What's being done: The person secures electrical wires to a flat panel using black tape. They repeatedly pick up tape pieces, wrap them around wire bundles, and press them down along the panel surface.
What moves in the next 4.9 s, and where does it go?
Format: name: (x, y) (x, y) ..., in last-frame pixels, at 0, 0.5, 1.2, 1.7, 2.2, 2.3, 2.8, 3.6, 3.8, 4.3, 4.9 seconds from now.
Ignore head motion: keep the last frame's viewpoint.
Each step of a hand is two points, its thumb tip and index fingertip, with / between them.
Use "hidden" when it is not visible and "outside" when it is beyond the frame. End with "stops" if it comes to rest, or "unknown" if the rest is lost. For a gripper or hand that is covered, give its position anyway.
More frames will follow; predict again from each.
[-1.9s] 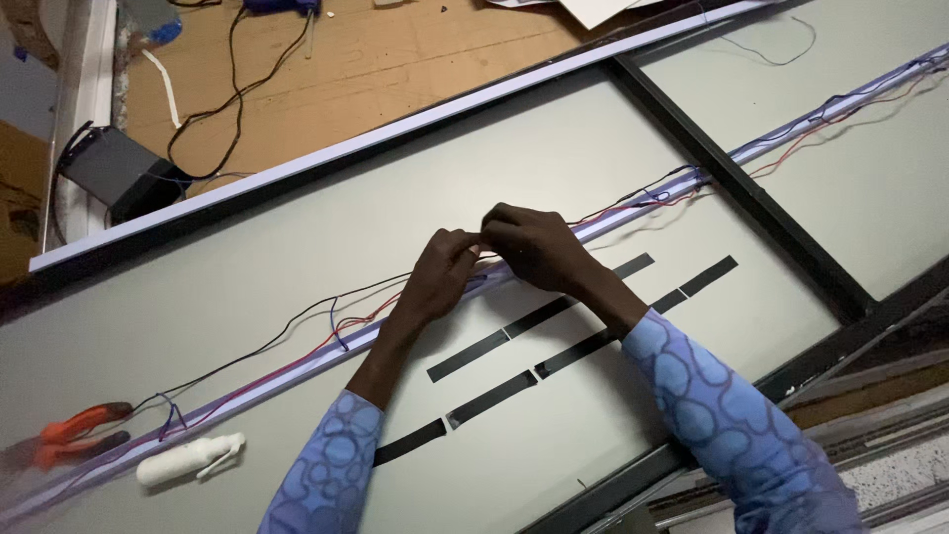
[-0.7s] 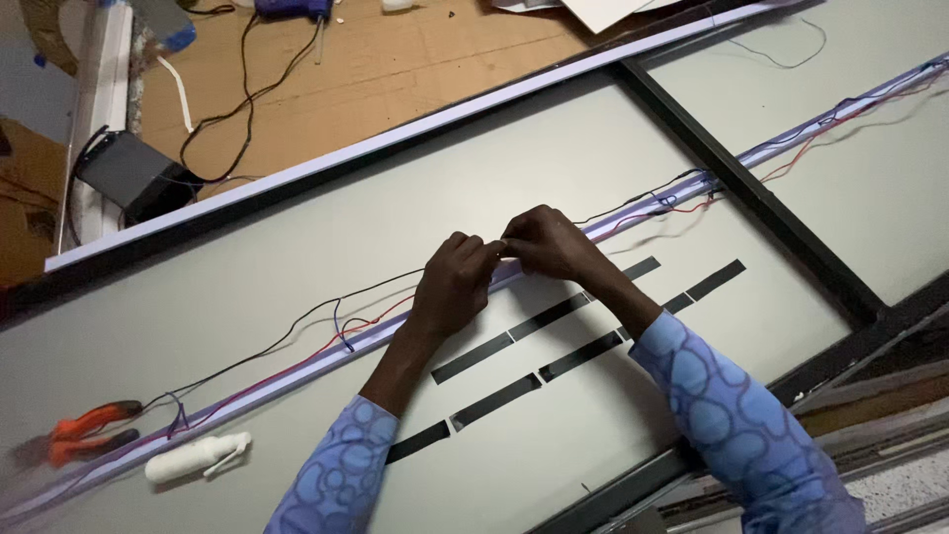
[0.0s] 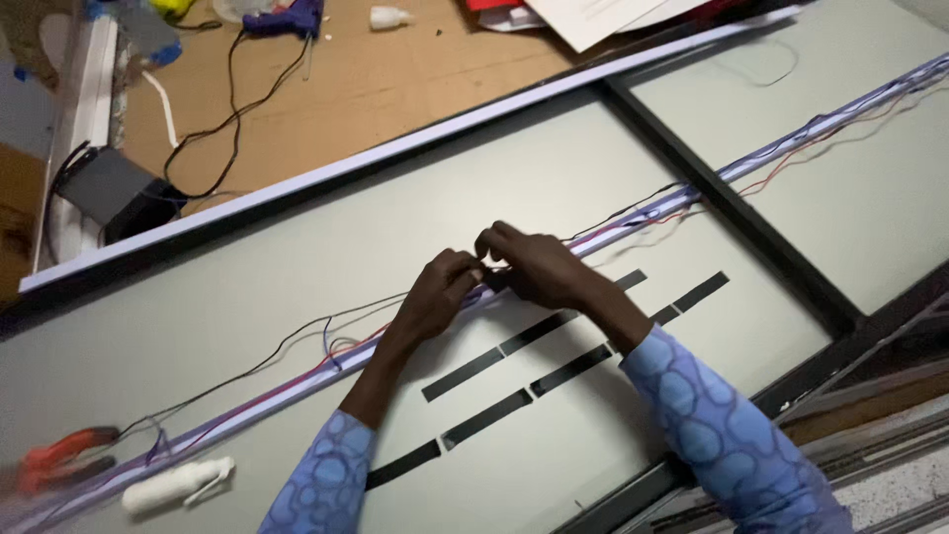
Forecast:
black tape strip: (495, 277) (484, 253) (490, 260) (484, 267) (482, 277) (477, 270) (484, 261) (486, 261) (480, 268) (488, 263) (481, 257)
right hand: (509, 280)/(476, 248) (479, 250)/(479, 255) (488, 249)/(488, 225) (497, 265)/(493, 270) (493, 278)/(477, 264) (492, 270)/(478, 266) (479, 250)/(482, 254) (493, 258)/(484, 257) (489, 268)/(490, 274) (489, 256)/(486, 269) (485, 255)/(492, 270)

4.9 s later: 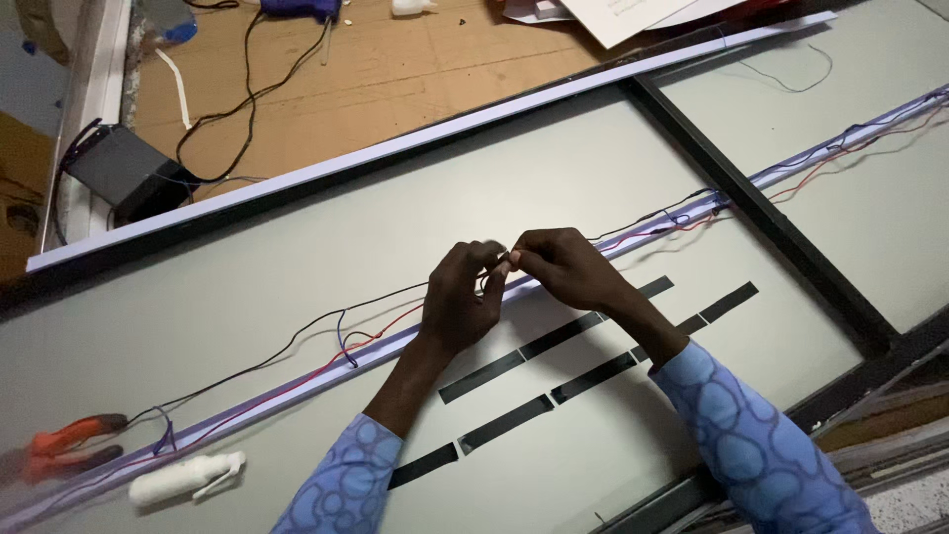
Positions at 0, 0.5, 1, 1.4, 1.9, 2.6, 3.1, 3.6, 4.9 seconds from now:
black tape strip: (506, 257) (512, 262) (507, 267) (509, 262) (500, 270) (482, 278) stops
black tape strip: (506, 423) (506, 423) (506, 423) (506, 423) (506, 423) (506, 423) (506, 423) (483, 437) (483, 358)
thin black wire: (501, 260) (507, 261) (503, 267) (504, 264) (496, 271) (447, 282) stops
thin red wire: (409, 310) (409, 310) (409, 310) (409, 310) (409, 310) (438, 367) (422, 349) (426, 342) (466, 321)
left hand: (506, 265)/(506, 259) (501, 264)/(504, 264) (500, 282)/(500, 270) (509, 264)/(503, 266) (493, 305)/(496, 291) (437, 366)/(444, 354) (434, 333)/(440, 322) (431, 334)/(439, 325) (473, 377)/(483, 317)
right hand: (511, 255)/(515, 271) (521, 262)/(517, 259) (519, 266)/(513, 265) (517, 263)/(514, 268) (527, 286)/(516, 277) (465, 391)/(457, 392) (449, 414)/(436, 410) (462, 467)/(468, 431) (492, 380)/(482, 356)

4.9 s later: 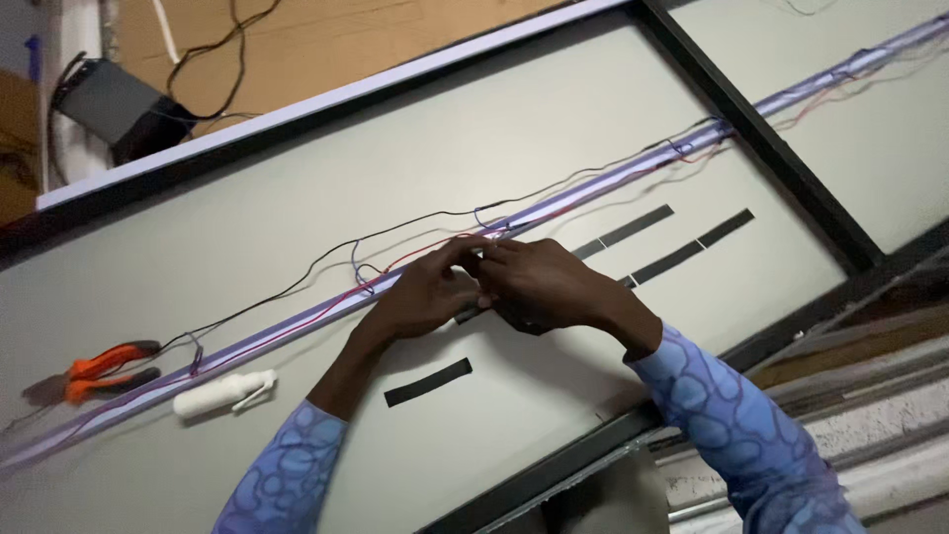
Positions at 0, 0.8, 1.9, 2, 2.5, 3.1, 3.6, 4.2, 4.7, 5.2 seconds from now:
black tape strip: (489, 289) (476, 268) (405, 219) (410, 214) (395, 254) (386, 253) (384, 248) (387, 252) (384, 255) (382, 264)
thin black wire: (452, 212) (452, 212) (388, 232) (378, 234) (372, 247) stops
thin red wire: (477, 245) (476, 246) (315, 322) stops
left hand: (483, 300)/(492, 244) (478, 258)/(472, 241) (385, 222)/(374, 211) (388, 236)/(368, 210) (357, 256)/(362, 250) (358, 256)/(358, 246) (360, 252)/(355, 233) (363, 248)/(370, 240) stops
right hand: (501, 302)/(491, 280) (486, 246)/(491, 242) (395, 217)/(392, 219) (400, 218)/(397, 222) (382, 258)/(386, 262) (373, 257)/(372, 256) (372, 255)/(370, 251) (368, 258)/(367, 253) (380, 265)/(368, 246) (367, 266)/(361, 265)

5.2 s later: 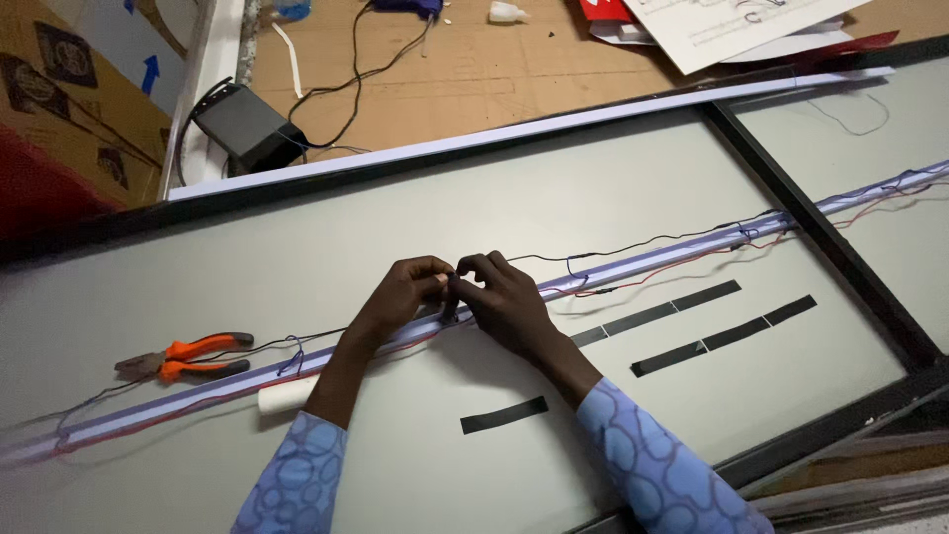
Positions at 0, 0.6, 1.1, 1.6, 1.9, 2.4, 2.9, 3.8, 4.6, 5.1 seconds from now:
black tape strip: (451, 297) (463, 279) (471, 264) (461, 263) (461, 281) (459, 291) (458, 277) (477, 247) (472, 272) (461, 287)
left hand: (447, 279)/(457, 277) (446, 286)/(453, 286) (450, 290)/(467, 276) (452, 286)/(462, 279) (455, 284)/(465, 283) (451, 288)/(465, 288) (453, 286)/(464, 287) (461, 277)/(460, 254) (460, 278)/(462, 279) (453, 281)/(457, 286)
right hand: (460, 293)/(457, 291) (462, 265)/(458, 261) (470, 262)/(465, 268) (471, 265)/(475, 228) (478, 280)/(469, 249) (461, 298)/(457, 279) (464, 270)/(461, 281) (470, 248)/(470, 259) (473, 284)/(462, 234) (468, 291)/(458, 274)

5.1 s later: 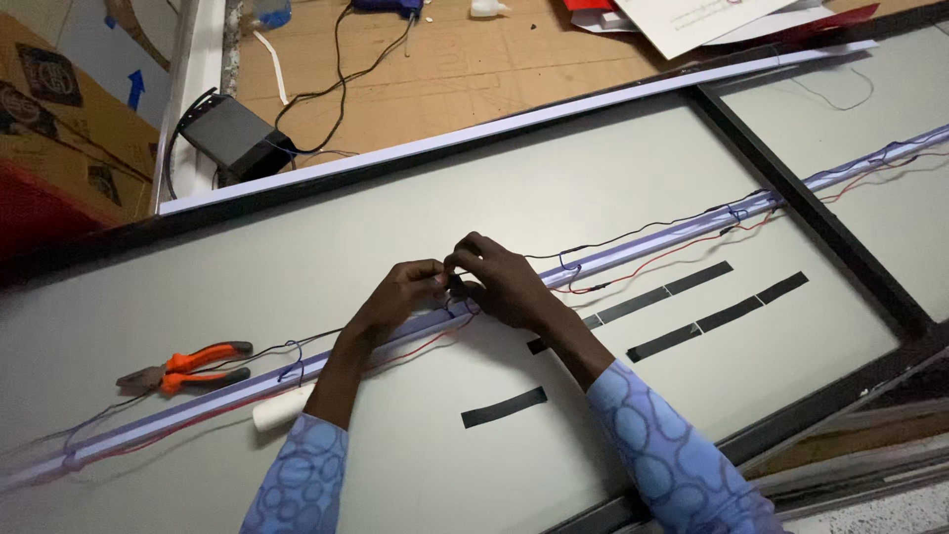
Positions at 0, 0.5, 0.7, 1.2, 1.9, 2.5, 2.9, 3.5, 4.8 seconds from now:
black tape strip: (455, 283) (468, 269) (460, 267) (467, 266) (456, 282) (463, 262) (465, 259) (466, 290) (460, 257)
right hand: (462, 288)/(451, 271) (467, 271)/(459, 263) (460, 264)/(455, 263) (463, 260)/(463, 262) (462, 287)/(455, 271) (463, 259)/(457, 257) (467, 259)/(461, 259) (475, 279)/(471, 271) (461, 263)/(454, 260)

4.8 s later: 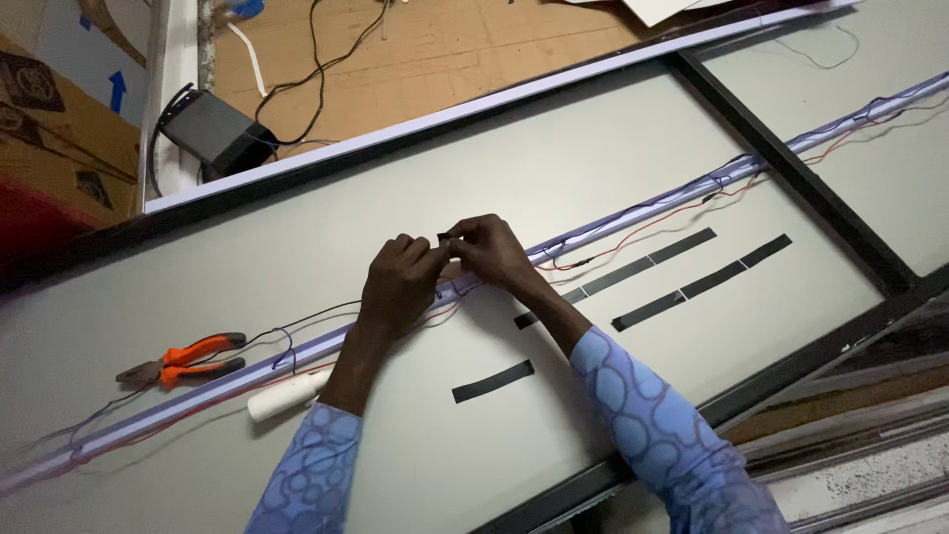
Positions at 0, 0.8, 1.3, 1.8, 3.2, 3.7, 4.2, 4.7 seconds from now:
black tape strip: (445, 240) (446, 262) (438, 254) (435, 255) (436, 253) (437, 267) (442, 257) (437, 258)
left hand: (438, 263)/(446, 254) (440, 266)/(445, 254) (434, 244)/(433, 251) (432, 257)/(431, 222) (437, 253)/(437, 253) (427, 279)/(432, 255) (429, 261)/(439, 262) (437, 256)/(435, 255)
right hand: (447, 246)/(440, 244) (450, 255)/(449, 263) (447, 256)/(445, 255) (450, 258)/(446, 256) (443, 258)/(442, 243) (446, 261)/(448, 264) stops

